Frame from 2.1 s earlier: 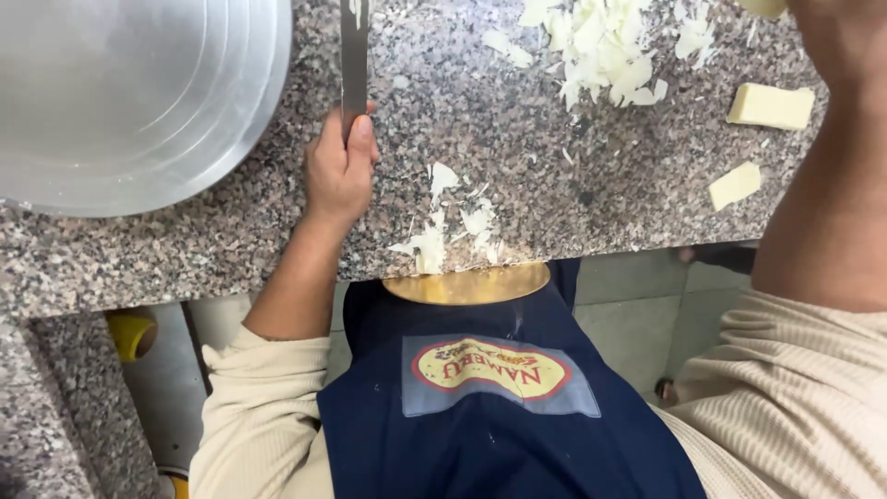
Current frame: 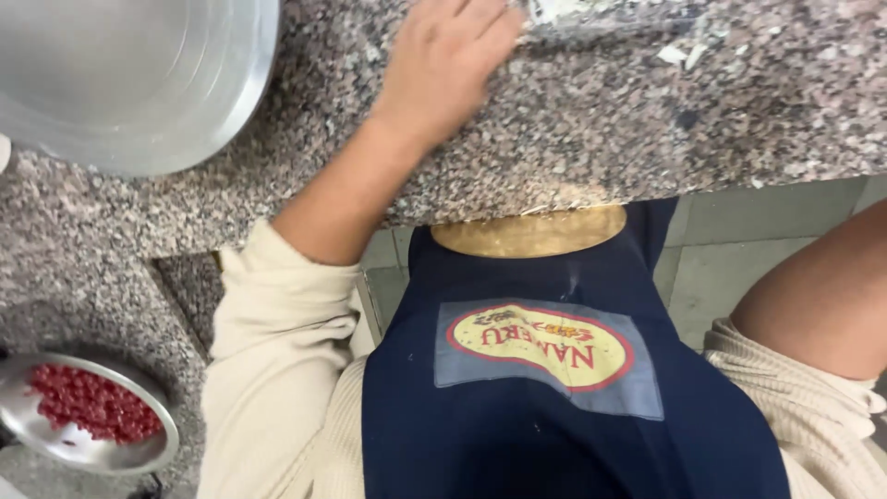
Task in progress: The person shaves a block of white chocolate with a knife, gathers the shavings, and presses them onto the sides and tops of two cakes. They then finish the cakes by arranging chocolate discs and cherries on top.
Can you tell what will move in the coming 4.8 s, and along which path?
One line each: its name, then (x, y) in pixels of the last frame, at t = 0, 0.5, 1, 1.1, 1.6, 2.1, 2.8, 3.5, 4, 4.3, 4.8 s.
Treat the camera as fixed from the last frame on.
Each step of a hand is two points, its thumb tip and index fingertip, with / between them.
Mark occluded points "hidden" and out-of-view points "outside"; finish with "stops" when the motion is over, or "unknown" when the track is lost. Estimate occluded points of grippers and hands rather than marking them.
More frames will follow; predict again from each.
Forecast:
long steel palette knife: (589, 30) (530, 166) (620, 61) (642, 123) (805, 33) (668, 21) (450, 39) (537, 145) (531, 156) (529, 165) (533, 121)
short white chocolate piece: hidden hidden outside outside outside outside (553, 144) (544, 168) stops
pile of white chocolate shavings: (557, 7) outside outside outside outside outside stops
left hand: (488, 55)/(516, 27) (430, 171)/(462, 150) (514, 74)/(550, 57) (540, 109)/(583, 92) (673, 21)/outside (553, 64)/(569, 49) (419, 122)/(419, 97) (455, 152)/(458, 150) (470, 166)/(429, 169) (473, 170)/(438, 173) (452, 149)/(422, 159)
right hand: (835, 39)/(835, 47) (883, 78)/(872, 93) outside outside outside outside (555, 140)/(563, 103) (613, 143)/(625, 132) (610, 174)/(632, 175) (609, 173)/(639, 171) (608, 129)/(629, 101)

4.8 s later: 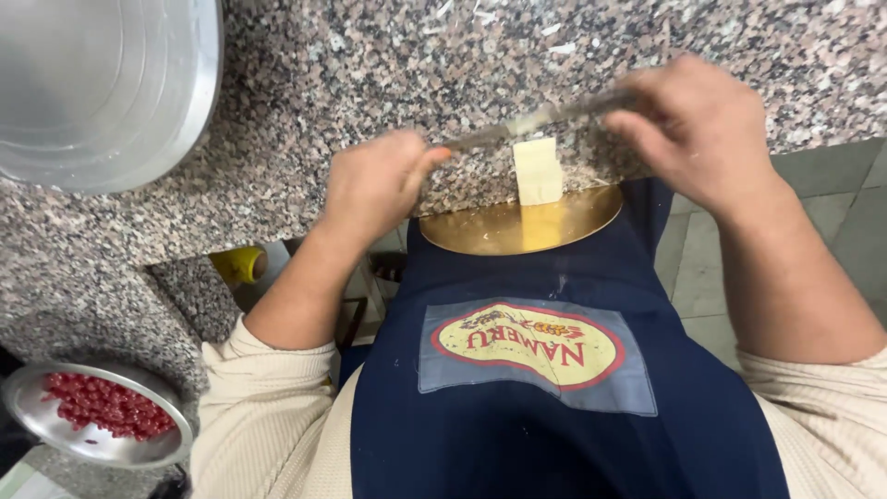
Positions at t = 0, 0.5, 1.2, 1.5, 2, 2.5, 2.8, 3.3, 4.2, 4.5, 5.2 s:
long steel palette knife: (527, 123) (492, 52) (456, 43) (503, 56) (519, 129) (523, 136) (518, 129) (515, 104) (520, 140) (518, 95) (507, 129)
short white chocolate piece: (538, 171) (694, 127) outside stops
long white chocolate slab: hidden hidden outside (530, 150) (550, 137) stops
left hand: (442, 154)/(412, 163) (410, 120)/(404, 132) (401, 129)/(410, 140) (416, 139)/(412, 154) (457, 150)/(420, 161) (459, 154)/(422, 166) (451, 153)/(432, 159) (458, 136)/(423, 147) (456, 147)/(419, 160) (456, 129)/(418, 138) (447, 137)/(414, 146)
right hand: (606, 131)/(628, 102) (685, 161)/(684, 143) outside (536, 155)/(563, 143) (600, 136)/(635, 141) (586, 145)/(629, 161) (588, 145)/(634, 161) (590, 122)/(636, 143) (584, 143)/(626, 164) (595, 121)/(639, 144) (584, 136)/(630, 155)

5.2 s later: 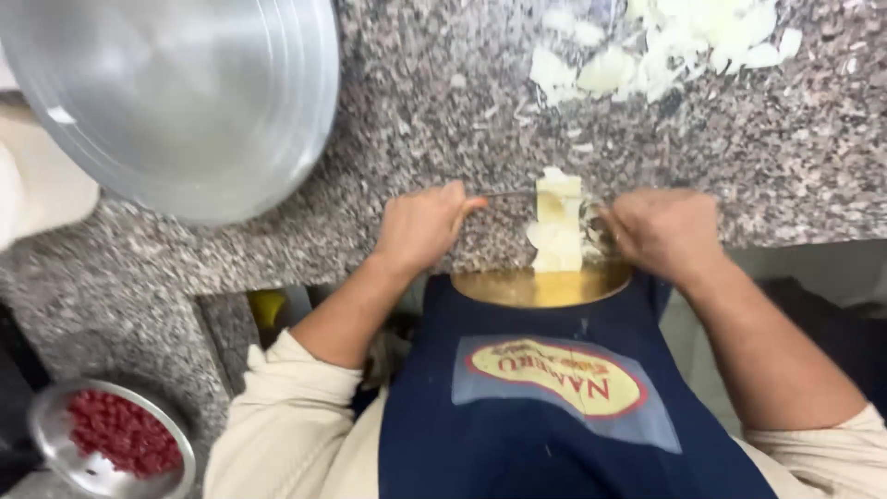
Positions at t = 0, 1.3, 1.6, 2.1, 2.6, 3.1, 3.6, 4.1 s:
long steel palette knife: (534, 193) hidden outside outside outside outside outside (594, 40)
long white chocolate slab: (559, 223) (559, 223) (559, 223) (559, 223) (559, 223) (559, 223) (559, 223) (601, 173)
pile of white chocolate shavings: (665, 42) outside outside outside outside outside outside outside
left hand: (482, 196)/(452, 201) outside outside outside outside (594, 7)/outside (540, 67)/(547, 45) (563, 139)/(571, 141)
right hand: (599, 203)/(639, 220) (836, 63)/(827, 54) (820, 100)/(816, 91) outside outside outside (761, 25)/(743, 26) (643, 159)/(632, 136)

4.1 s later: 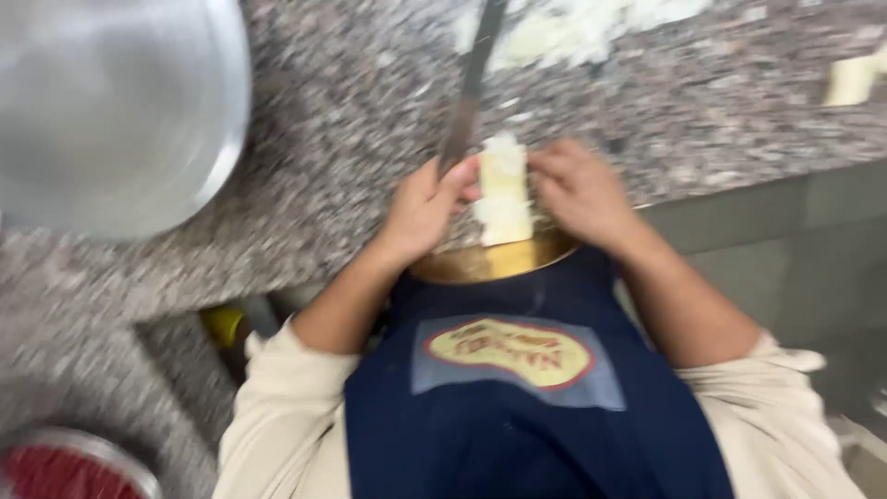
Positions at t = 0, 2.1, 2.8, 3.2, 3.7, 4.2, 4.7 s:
long steel palette knife: (474, 76) (515, 221) (465, 122) (438, 127) (417, 100) (486, 238) (502, 80)
long white chocolate slab: (504, 195) hidden (519, 213) (513, 209) (606, 116) outside (511, 216)
left hand: (460, 170)/(472, 168) (451, 217)/(464, 206) (435, 152)/(430, 133) (427, 173)/(411, 163) (381, 180)/(373, 172) (422, 242)/(433, 232) (498, 120)/(472, 79)

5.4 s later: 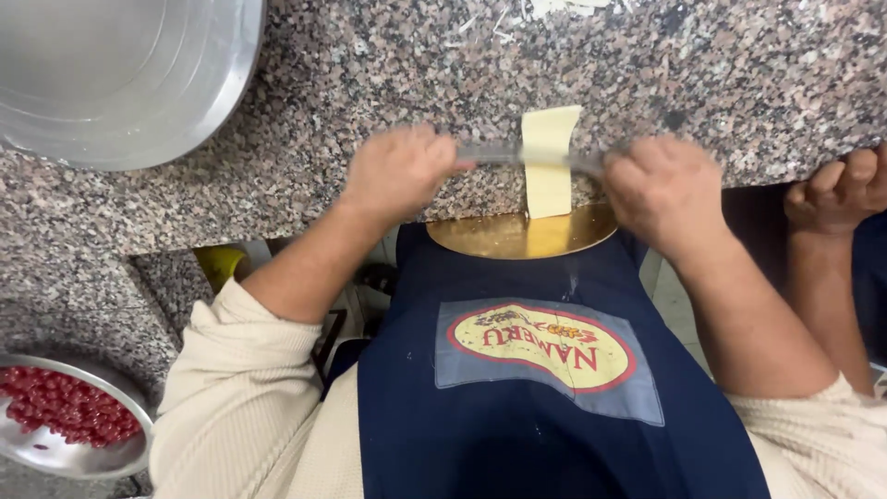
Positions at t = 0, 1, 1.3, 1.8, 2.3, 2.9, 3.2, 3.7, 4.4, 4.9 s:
long steel palette knife: (527, 157) (517, 164) (560, 129) (584, 119) (550, 152) (574, 114) (578, 107) (542, 157) (535, 127) (522, 147)
long white chocolate slab: (549, 162) (544, 161) (557, 156) (557, 156) (560, 162) (576, 158) (579, 158) (562, 157) (552, 149) (556, 150)
left hand: (473, 165)/(435, 163) (459, 189)/(424, 192) (490, 160)/(459, 169) (516, 128)/(484, 119) (482, 158)/(442, 159) (495, 170)/(494, 188) (503, 162)/(504, 183) (476, 166)/(435, 168) (468, 165)/(444, 178) (460, 162)/(423, 176)
right hand: (606, 169)/(616, 169) (586, 163)/(621, 165) (632, 117)/(656, 108) (665, 131)/(685, 130) (615, 153)/(649, 161) (640, 78)/(657, 48) (646, 66)/(661, 24) (601, 163)/(633, 173) (602, 105)/(605, 89) (594, 140)/(600, 129)

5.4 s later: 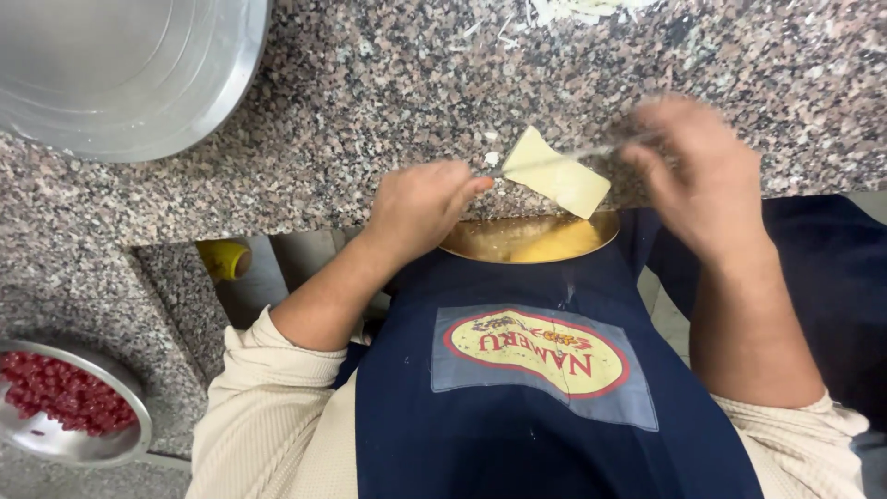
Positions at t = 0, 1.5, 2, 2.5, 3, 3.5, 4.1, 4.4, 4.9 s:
long steel palette knife: (561, 158) (536, 69) (523, 128) (520, 146) (515, 163) (505, 122) (515, 155) (523, 152) (515, 155)
long white chocolate slab: (557, 173) (538, 167) stops
left hand: (487, 178)/(455, 188) (460, 142)/(475, 157) (455, 143)/(416, 150) (452, 164)/(424, 160) (452, 176)/(422, 184) (442, 138)/(411, 149) (456, 165)/(422, 171) (457, 168)/(451, 172) (459, 172)/(423, 180)
right hand: (624, 153)/(650, 119) (545, 119)/(536, 115) (596, 136)/(618, 140) (579, 159)/(612, 170) (579, 165)/(607, 172) (578, 138)/(616, 151) (577, 163)/(611, 176) (587, 162)/(622, 177) (576, 165)/(610, 179)

